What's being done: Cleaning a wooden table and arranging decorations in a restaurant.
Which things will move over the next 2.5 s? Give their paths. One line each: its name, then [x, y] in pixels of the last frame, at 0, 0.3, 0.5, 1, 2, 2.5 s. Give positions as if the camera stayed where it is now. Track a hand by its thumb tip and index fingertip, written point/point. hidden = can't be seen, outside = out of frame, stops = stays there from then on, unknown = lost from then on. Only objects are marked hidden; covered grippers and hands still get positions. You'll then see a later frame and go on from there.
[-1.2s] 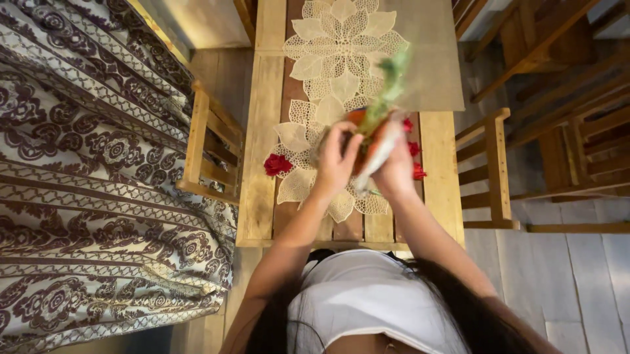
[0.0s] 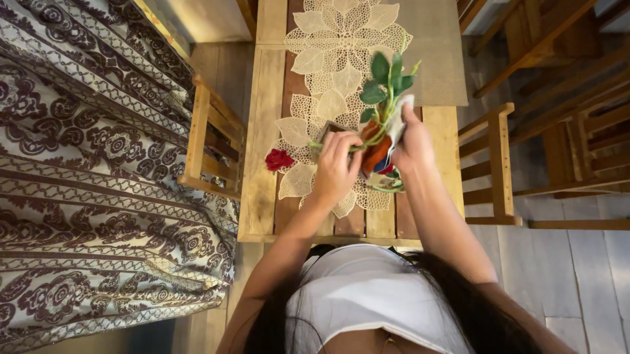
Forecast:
bunch of green leafy artificial stems: [388, 103] [390, 106] [392, 107] [386, 108] [393, 123] [397, 121]
orange, white and blue cleaning cloth: [385, 144] [386, 157] [389, 146] [397, 139] [370, 147] [373, 160]
right hand: [404, 107]/[386, 105] [397, 112]/[386, 111] [414, 104]/[393, 101] [426, 108]/[407, 96] [370, 141]/[368, 131] [379, 130]/[380, 123]

